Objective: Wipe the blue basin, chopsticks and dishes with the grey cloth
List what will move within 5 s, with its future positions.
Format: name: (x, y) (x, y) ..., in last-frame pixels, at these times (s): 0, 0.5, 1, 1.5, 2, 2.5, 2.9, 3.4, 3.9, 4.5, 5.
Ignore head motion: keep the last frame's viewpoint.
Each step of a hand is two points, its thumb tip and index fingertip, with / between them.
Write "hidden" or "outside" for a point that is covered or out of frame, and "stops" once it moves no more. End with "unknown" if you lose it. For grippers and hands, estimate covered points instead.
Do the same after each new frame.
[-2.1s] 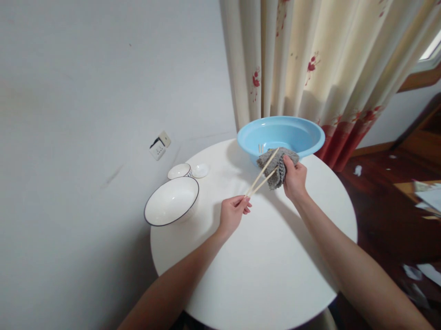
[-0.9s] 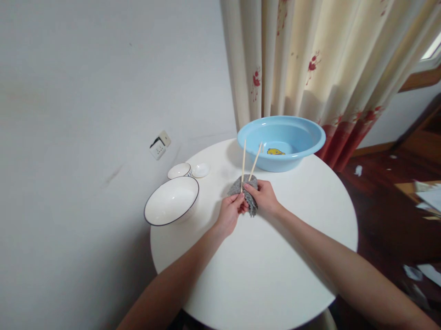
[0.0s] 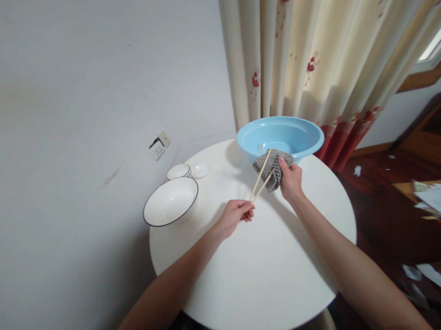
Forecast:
grey knitted cloth: (272, 168) (265, 170) (242, 191) (244, 191) (260, 177) (279, 162) (258, 175) (243, 192) (248, 186) (254, 180) (244, 192)
pair of wooden chopsticks: (263, 179) (261, 178) (250, 171) (251, 170) (262, 179) (270, 184) (261, 180) (253, 170) (257, 173) (260, 177) (252, 171)
left hand: (255, 204)/(254, 211) (253, 201)/(254, 208) (248, 196)/(249, 207) (249, 196)/(249, 208) (256, 203)/(255, 213) (260, 209)/(258, 218) (254, 201)/(255, 210) (249, 196)/(250, 207) (250, 197)/(251, 209) (253, 200)/(254, 209) (248, 197)/(249, 208)
right hand: (281, 159)/(276, 161) (275, 162)/(269, 165) (247, 186)/(247, 198) (248, 183)/(249, 193) (266, 167)/(262, 172) (289, 155)/(284, 158) (268, 166)/(263, 173) (246, 187)/(251, 200) (251, 178)/(253, 186) (261, 171)/(258, 178) (245, 187)/(248, 196)

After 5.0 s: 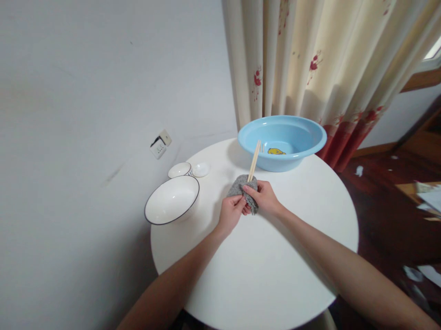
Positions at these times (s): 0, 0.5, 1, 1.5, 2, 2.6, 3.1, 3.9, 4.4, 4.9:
grey knitted cloth: (244, 192) (244, 191) (245, 192) (249, 185) (261, 173) (245, 192) (254, 182) (251, 184) (244, 192) (265, 173)
pair of wooden chopsticks: (252, 171) (252, 170) (252, 171) (257, 172) (263, 179) (254, 170) (259, 174) (259, 175) (255, 170) (264, 179)
right hand: (244, 187)/(248, 196) (245, 187)/(248, 195) (244, 187)/(248, 195) (251, 178)/(254, 186) (268, 166)/(266, 173) (245, 188)/(249, 195) (256, 175)/(257, 182) (256, 176)/(256, 182) (246, 187)/(250, 195) (271, 163)/(270, 171)

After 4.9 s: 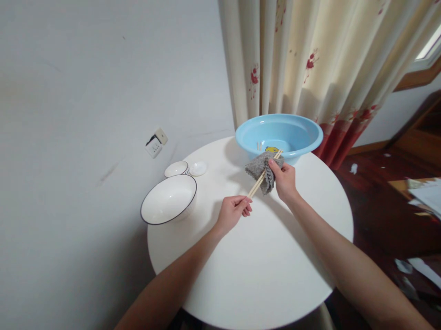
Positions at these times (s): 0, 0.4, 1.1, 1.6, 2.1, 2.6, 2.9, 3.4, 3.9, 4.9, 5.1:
grey knitted cloth: (263, 171) (273, 163) (243, 189) (243, 189) (259, 174) (244, 187) (247, 188) (256, 211) (271, 233) (247, 183) (243, 187)
pair of wooden chopsticks: (263, 177) (266, 179) (253, 169) (254, 169) (260, 176) (254, 170) (255, 169) (246, 190) (253, 223) (238, 188) (241, 190)
left hand: (252, 198)/(252, 204) (253, 200)/(253, 207) (248, 193)/(248, 205) (248, 193)/(248, 205) (250, 196)/(251, 204) (248, 193)/(248, 206) (248, 192)/(251, 204) (230, 187)/(233, 182) (248, 221)/(244, 231) (238, 191)/(241, 199) (243, 192)/(243, 206)
right hand: (270, 161)/(268, 168) (282, 155)/(277, 159) (245, 183)/(249, 193) (246, 182)/(249, 192) (265, 164)/(264, 172) (249, 179)/(250, 188) (248, 179)/(251, 188) (248, 202)/(253, 208) (258, 232)/(265, 230) (254, 174)/(250, 185) (246, 181)/(246, 190)

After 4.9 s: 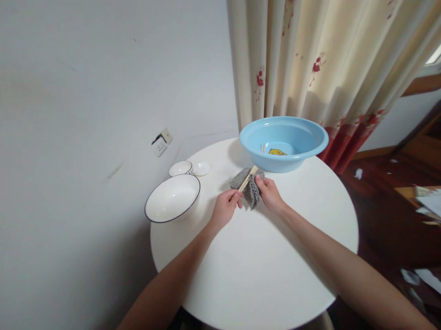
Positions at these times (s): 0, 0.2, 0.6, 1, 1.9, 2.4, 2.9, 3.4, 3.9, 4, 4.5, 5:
grey knitted cloth: (249, 185) (245, 189) (246, 188) (246, 187) (260, 177) (249, 183) (265, 175) (252, 183) (248, 182) (244, 186) (257, 179) (263, 172)
pair of wooden chopsticks: (240, 190) (243, 191) (244, 191) (245, 191) (247, 194) (245, 191) (248, 193) (246, 193) (246, 192) (246, 192) (251, 196) (252, 197)
left hand: (240, 192)/(243, 200) (245, 193)/(245, 208) (245, 192)/(247, 206) (245, 194)/(248, 203) (247, 197)/(251, 202) (246, 194)/(249, 203) (248, 197)/(250, 206) (248, 195)/(251, 202) (249, 195)/(251, 205) (249, 195)/(251, 206) (253, 199)/(256, 206) (253, 200)/(255, 207)
right hand: (256, 176)/(252, 187) (248, 183)/(248, 192) (250, 181)/(250, 191) (251, 179)/(251, 190) (267, 168)/(264, 175) (254, 176)/(252, 184) (272, 166)/(267, 173) (256, 174)/(254, 182) (257, 176)/(254, 185) (250, 181)/(250, 191) (261, 172)/(259, 178) (268, 167)/(267, 174)

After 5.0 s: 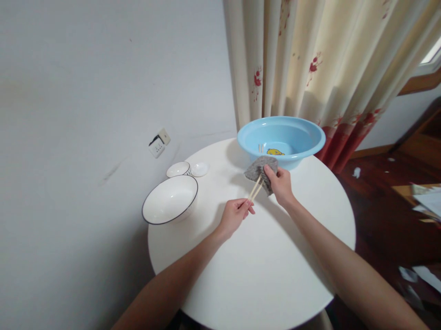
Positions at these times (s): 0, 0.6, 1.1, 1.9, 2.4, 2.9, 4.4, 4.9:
grey knitted cloth: (262, 171) (263, 173) (259, 178) (258, 180) (255, 179) (251, 183) (271, 169) (252, 183)
right hand: (267, 166)/(266, 174) (270, 164)/(264, 171) (264, 168)/(262, 176) (260, 171)/(260, 181) (266, 170)/(259, 177) (255, 175)/(256, 185) (276, 162)/(271, 167) (256, 175)/(254, 184)

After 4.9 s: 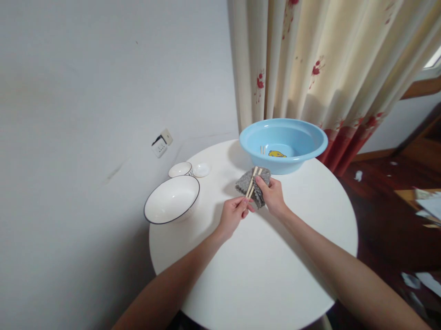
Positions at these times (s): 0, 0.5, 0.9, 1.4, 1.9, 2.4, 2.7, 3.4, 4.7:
grey knitted cloth: (253, 185) (254, 185) (273, 172) (252, 196) (253, 203) stops
pair of wooden chopsticks: (248, 195) (249, 195) (251, 197) (235, 189) (235, 190) (235, 189) (235, 190) (247, 194) (245, 208)
left hand: (250, 197)/(253, 203) (250, 198)/(253, 205) (251, 200)/(253, 207) (237, 191)/(241, 197) (237, 191)/(241, 197) (237, 191)/(241, 197) (237, 191)/(241, 197) (249, 197)/(252, 202) (250, 206)/(250, 213)
right hand: (257, 177)/(255, 185) (256, 177)/(256, 186) (278, 164)/(274, 170) (248, 182)/(247, 191) (253, 189)/(256, 185) (252, 186)/(254, 182) (258, 192)/(251, 182) (251, 181)/(249, 187) (248, 187)/(250, 197)

